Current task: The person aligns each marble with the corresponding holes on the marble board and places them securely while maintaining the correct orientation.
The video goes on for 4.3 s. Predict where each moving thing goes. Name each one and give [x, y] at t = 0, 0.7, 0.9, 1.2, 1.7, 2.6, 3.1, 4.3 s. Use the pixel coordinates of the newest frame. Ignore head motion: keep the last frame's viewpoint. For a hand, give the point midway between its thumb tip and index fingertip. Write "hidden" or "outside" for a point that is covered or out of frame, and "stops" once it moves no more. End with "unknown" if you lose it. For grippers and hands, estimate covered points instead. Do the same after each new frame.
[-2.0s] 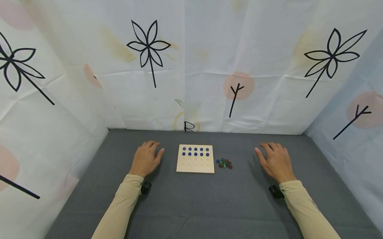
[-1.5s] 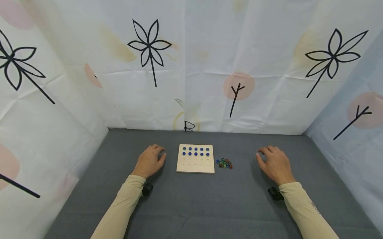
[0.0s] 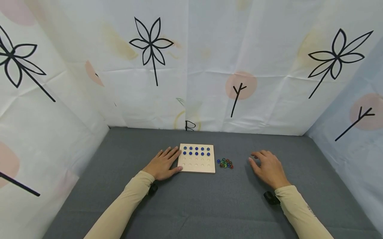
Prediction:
red marble: [232, 167] [232, 167] [232, 167] [232, 167] [232, 167] [232, 167] [231, 166] [221, 161]
right hand: [250, 158] [245, 162] [243, 163] [241, 166] [237, 169] [233, 169] [232, 168] [221, 164]

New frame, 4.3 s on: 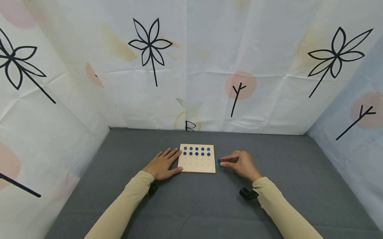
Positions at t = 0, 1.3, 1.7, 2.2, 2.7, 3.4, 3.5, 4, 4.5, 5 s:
red marble: [221, 161] [194, 158] [191, 157] [188, 157] [185, 158] stops
right hand: [221, 164] [193, 160] [189, 159] [187, 159] [183, 159] [182, 159] [182, 159] [182, 159] [184, 158] [188, 159]

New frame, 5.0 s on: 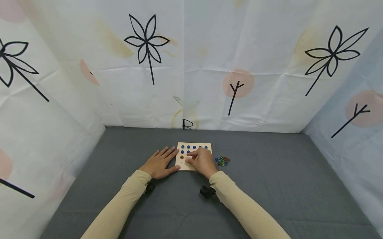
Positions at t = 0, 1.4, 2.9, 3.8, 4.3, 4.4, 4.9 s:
right hand: [185, 158] [203, 160] [225, 164] stops

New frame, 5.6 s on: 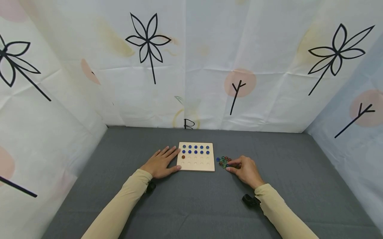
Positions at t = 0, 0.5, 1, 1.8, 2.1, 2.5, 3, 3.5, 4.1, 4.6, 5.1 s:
light blue marble: [228, 165] [225, 163] [214, 161] [200, 157] [196, 157] [193, 157] [190, 157] stops
right hand: [227, 167] [225, 166] [213, 164] [198, 159] [194, 159] [191, 158] [189, 157] [187, 157] [187, 157] [188, 157] [192, 157]

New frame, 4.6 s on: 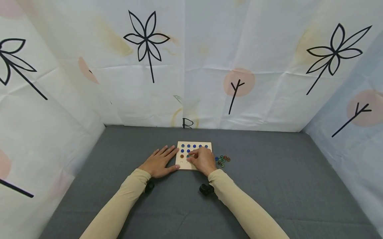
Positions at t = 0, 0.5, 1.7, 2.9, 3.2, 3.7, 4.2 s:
right hand: [187, 156] [191, 156] [205, 158] [221, 165] stops

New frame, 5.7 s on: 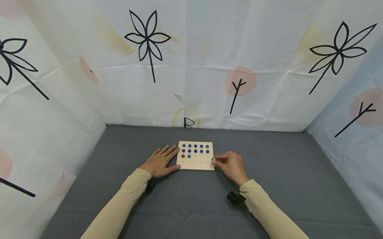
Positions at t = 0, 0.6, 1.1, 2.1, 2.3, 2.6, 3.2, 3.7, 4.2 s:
yellow-green marble: [213, 159] [205, 157] [198, 157] [195, 157] stops
right hand: [212, 162] [204, 159] [197, 158] [194, 157] [194, 157] [194, 157] [194, 157] [198, 157] [203, 158]

